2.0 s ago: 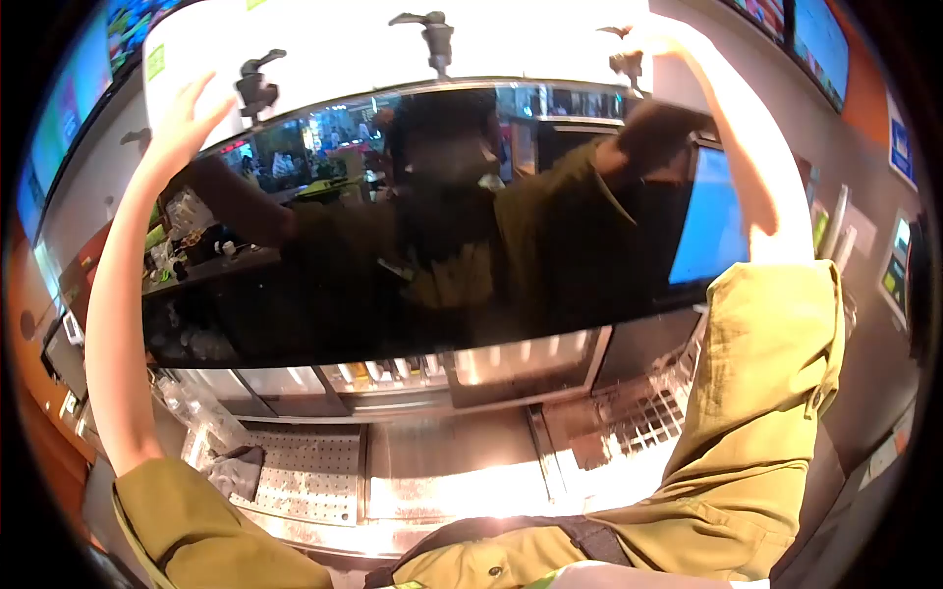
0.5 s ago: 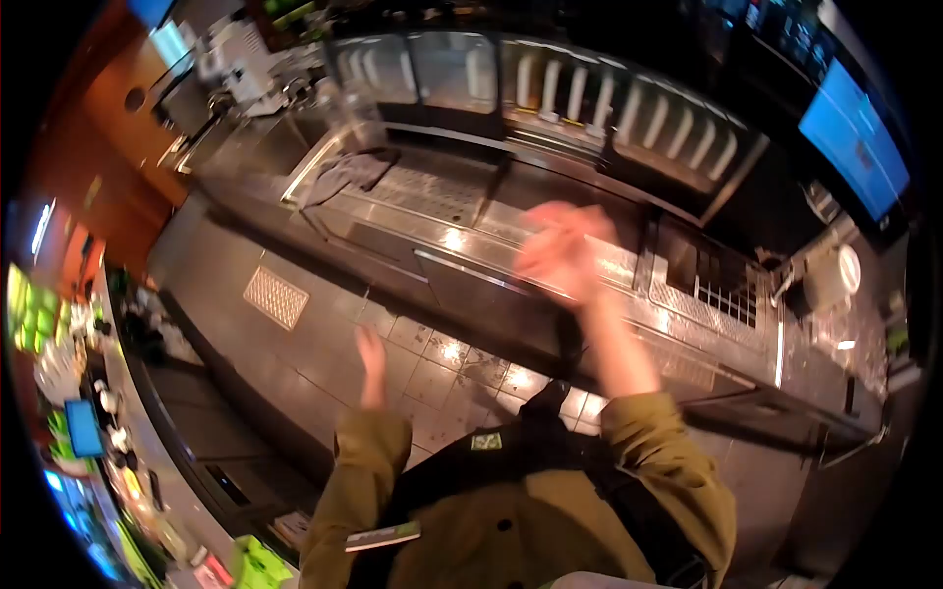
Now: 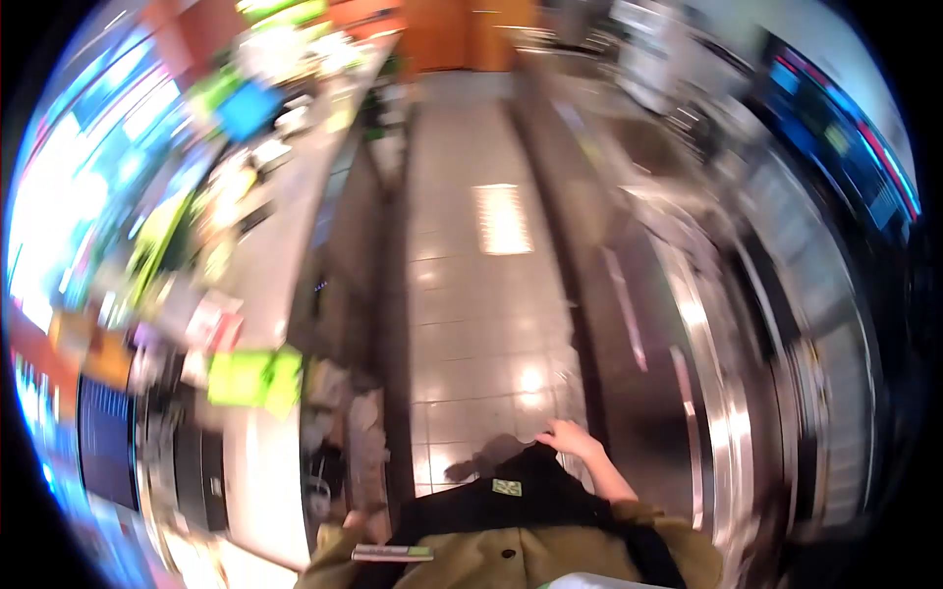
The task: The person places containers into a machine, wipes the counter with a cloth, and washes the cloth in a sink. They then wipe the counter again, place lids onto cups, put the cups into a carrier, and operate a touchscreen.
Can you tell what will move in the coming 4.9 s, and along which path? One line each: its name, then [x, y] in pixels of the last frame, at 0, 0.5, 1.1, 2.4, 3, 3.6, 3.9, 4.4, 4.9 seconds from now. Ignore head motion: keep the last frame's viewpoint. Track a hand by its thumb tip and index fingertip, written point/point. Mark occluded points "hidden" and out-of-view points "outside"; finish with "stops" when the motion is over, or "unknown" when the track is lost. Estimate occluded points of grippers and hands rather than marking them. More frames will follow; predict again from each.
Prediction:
gray cleaning cloth: [681, 236] [681, 236] [681, 236] [681, 236] [681, 236] [692, 272] [723, 315] [709, 334] [663, 210]
left hand: [406, 484]/[404, 484] [433, 333]/[432, 338] [400, 319]/[401, 326] [439, 139]/[438, 142] [620, 171]/[623, 173] [692, 272]/[720, 270] [735, 318]/[761, 311] [708, 326]/[727, 333] [648, 193]/[665, 195]
right hand: [537, 437]/[547, 424] [516, 242]/[520, 234] [415, 213]/[417, 214] [483, 133]/[490, 141] [498, 183]/[498, 196] [569, 221]/[564, 232] [561, 265]/[554, 274] [586, 325]/[581, 333] [601, 260]/[599, 269]

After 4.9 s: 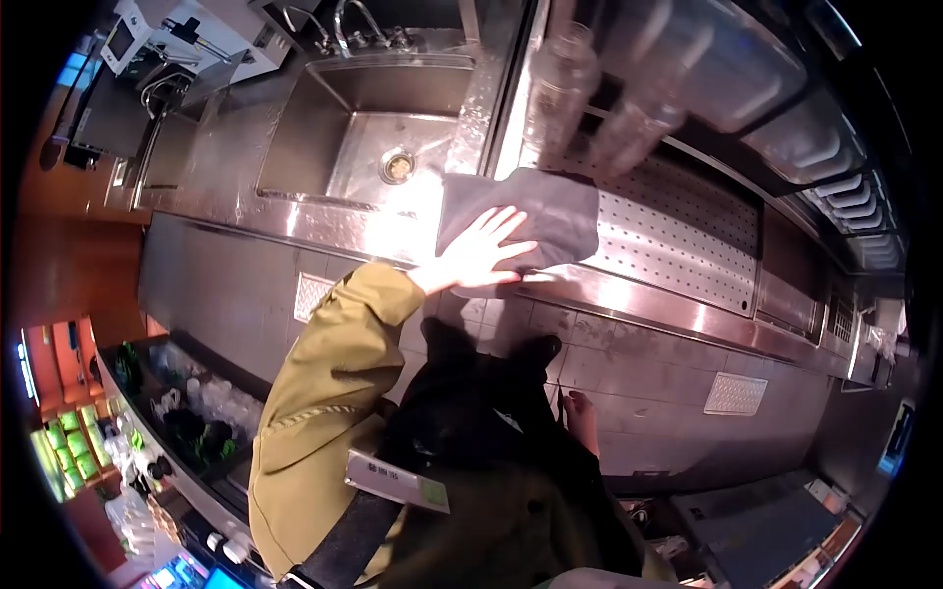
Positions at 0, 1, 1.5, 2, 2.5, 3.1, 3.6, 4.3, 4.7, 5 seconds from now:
gray cleaning cloth: [523, 218] [443, 95] [353, 112] [363, 102] [352, 125] [372, 130] [371, 119] [360, 117] [361, 134] [362, 119]
left hand: [515, 277]/[533, 243] [422, 87]/[420, 78] [324, 91]/[353, 94] [367, 103]/[371, 95] [365, 99]/[375, 106] [364, 102]/[369, 95] [362, 93]/[366, 87] [329, 86]/[349, 75] [338, 102]/[354, 108] [374, 115]/[383, 127]
right hand: [567, 396]/[569, 391] [420, 202]/[435, 202] [384, 37]/[392, 26] [384, 43]/[393, 31] [332, 133]/[331, 121] [394, 141]/[408, 143] [393, 41]/[400, 24] [375, 131]/[388, 135] [388, 126]/[390, 127] [355, 99]/[359, 108]

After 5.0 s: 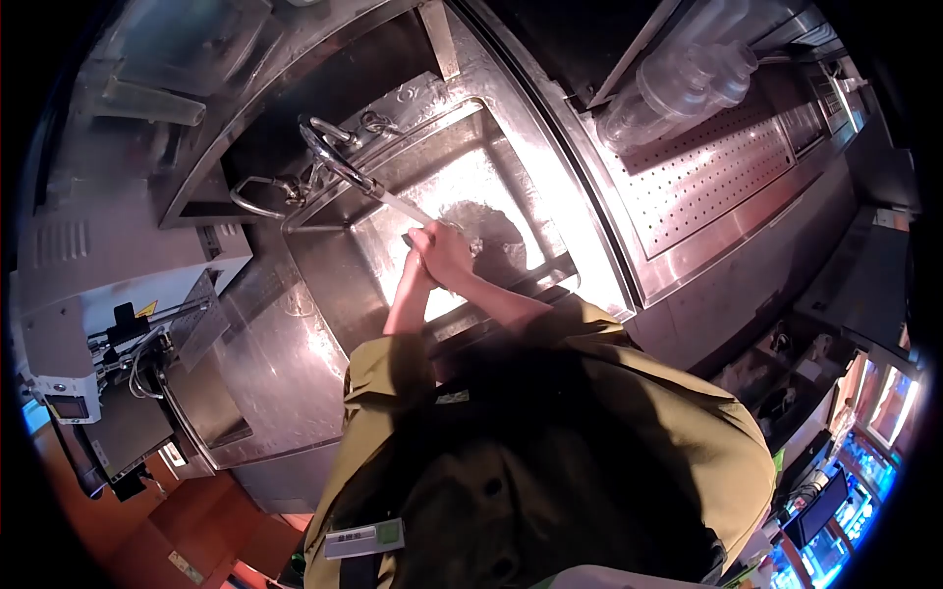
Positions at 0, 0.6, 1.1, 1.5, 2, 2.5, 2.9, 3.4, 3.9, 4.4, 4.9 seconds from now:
gray cleaning cloth: [421, 240] [423, 258] [431, 244] [444, 266] [425, 242] [417, 245] [443, 267] [437, 245] [418, 238] [417, 258] [457, 240]
left hand: [423, 225]/[444, 229] [375, 248]/[402, 241] [402, 233]/[435, 235] [415, 248]/[432, 245] [395, 219]/[414, 215] [385, 243]/[415, 247] [397, 217]/[444, 226] [426, 240]/[446, 233] [396, 235]/[436, 217] [424, 259]/[445, 256] [482, 275]/[451, 249]
right hand: [416, 232]/[422, 235] [442, 225]/[438, 225] [413, 241]/[422, 246] [444, 221]/[450, 224] [440, 267]/[428, 215] [418, 257]/[414, 235] [454, 316]/[438, 284] [407, 185]/[430, 192] [406, 163]/[407, 155] [388, 238]/[382, 224] [431, 231]/[457, 221]

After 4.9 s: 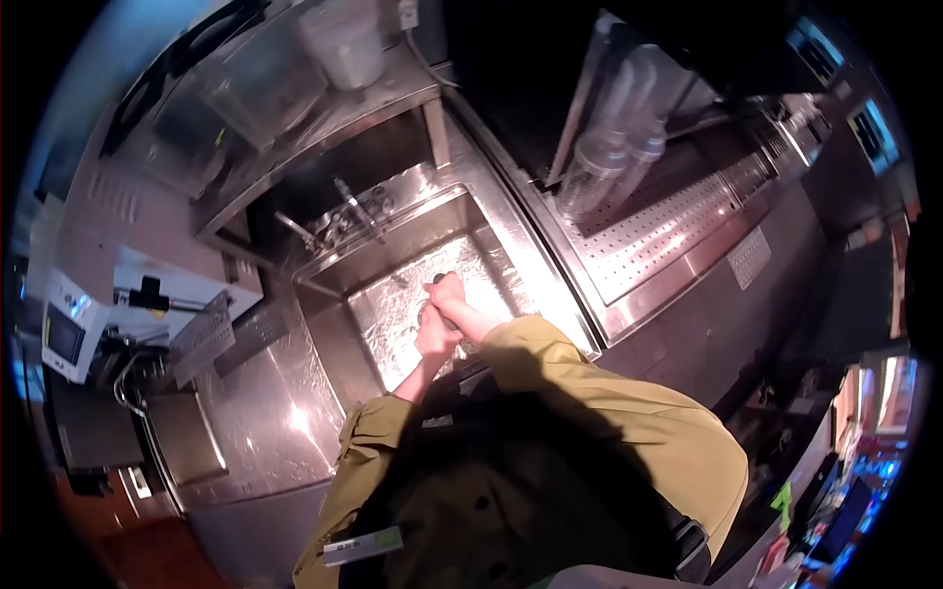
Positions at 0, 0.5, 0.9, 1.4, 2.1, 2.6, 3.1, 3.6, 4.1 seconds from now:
gray cleaning cloth: [442, 294] [420, 341] [421, 292] [436, 303] [446, 296] [566, 495] outside outside outside
left hand: [462, 321]/[437, 300] [432, 324]/[441, 323] [414, 294]/[408, 283] [433, 289]/[430, 271] [432, 325]/[419, 292] [595, 475]/[612, 441] outside/[650, 576] outside outside
right hand: [421, 287]/[443, 283] [435, 307]/[429, 301] [428, 300]/[430, 292] [429, 297]/[438, 304] [443, 287]/[439, 281] [592, 497]/[618, 480] outside outside outside

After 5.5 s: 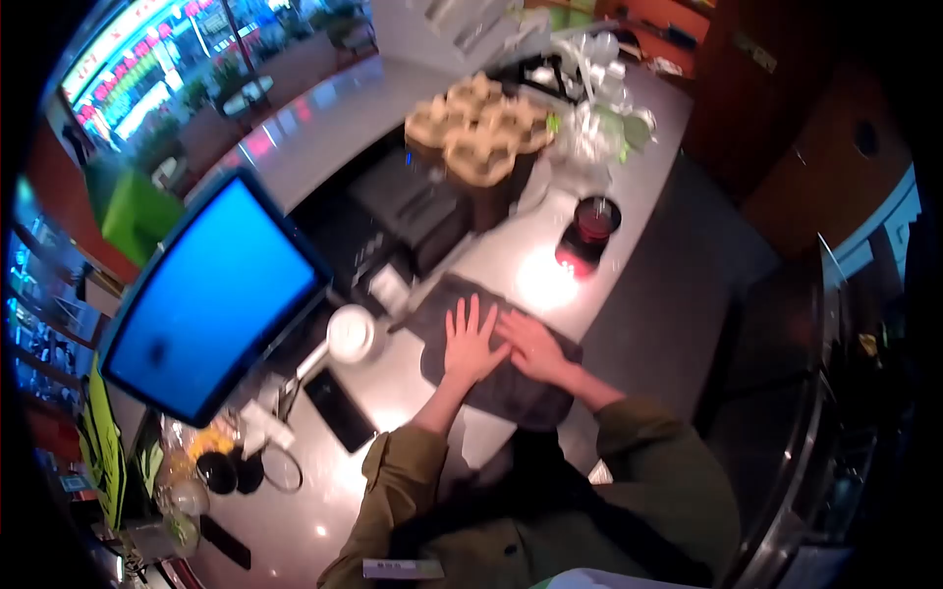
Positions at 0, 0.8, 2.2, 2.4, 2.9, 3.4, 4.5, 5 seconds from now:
gray cleaning cloth: [498, 353] [591, 204] [352, 516] [304, 535] [284, 577] outside hidden hidden
black barcode scanner: [589, 233] [618, 222] [563, 198] stops
left hand: [511, 347]/[495, 307] [606, 220]/[589, 190] [336, 533]/[318, 540] [297, 554]/[289, 565] [289, 557]/[276, 573] [258, 587]/outside [585, 182]/[585, 174] [614, 73]/[609, 74]
right hand: [516, 354]/[503, 330] [658, 196]/[667, 153] [612, 192]/[615, 163] [605, 206]/[608, 183] [634, 252]/[633, 233] [577, 256]/[570, 236] [622, 75]/[620, 73] [615, 64]/[613, 58]

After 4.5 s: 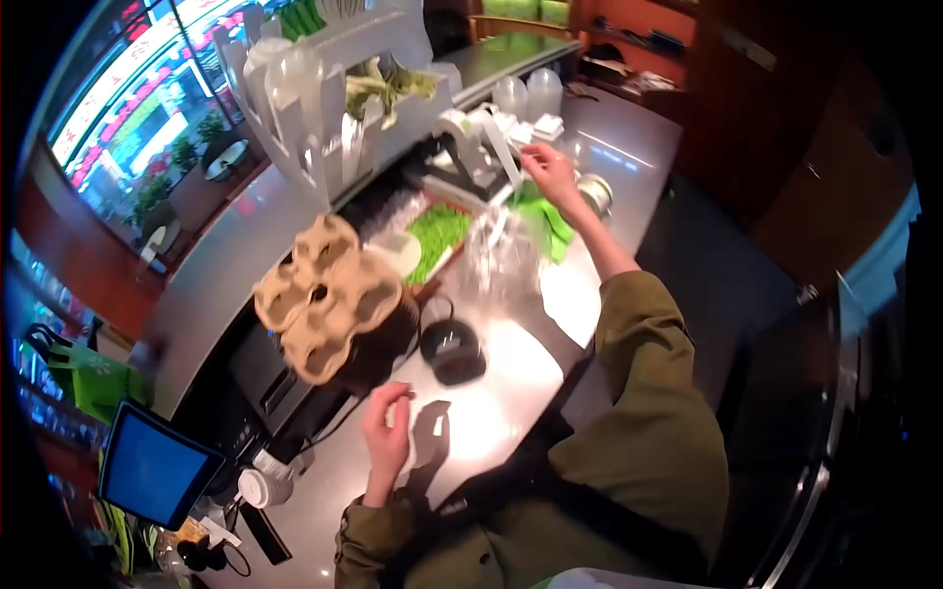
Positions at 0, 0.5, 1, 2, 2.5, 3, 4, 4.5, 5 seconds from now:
white label backing strip: [501, 147] [513, 124] [530, 167] [468, 125] [489, 193] [497, 228] [503, 228] stops
white round lid: [393, 253] [393, 253] [393, 253] [393, 253] [393, 253] [393, 253] [393, 252] [496, 171] hidden
left hand: [404, 402]/[405, 391] [506, 161]/[503, 160] [518, 141]/[514, 143] [433, 70]/[425, 74] [467, 177]/[466, 167] [510, 253]/[506, 257] [523, 263]/[509, 231] [476, 270]/[476, 251] [498, 278]/[502, 264]
right hand: [521, 160]/[522, 153] [525, 131]/[527, 120] [519, 120]/[510, 118] [522, 172]/[497, 181] [515, 203]/[510, 203] [512, 190]/[502, 188] [400, 237]/[403, 224] [514, 169]/[515, 173] [489, 154]/[495, 160]

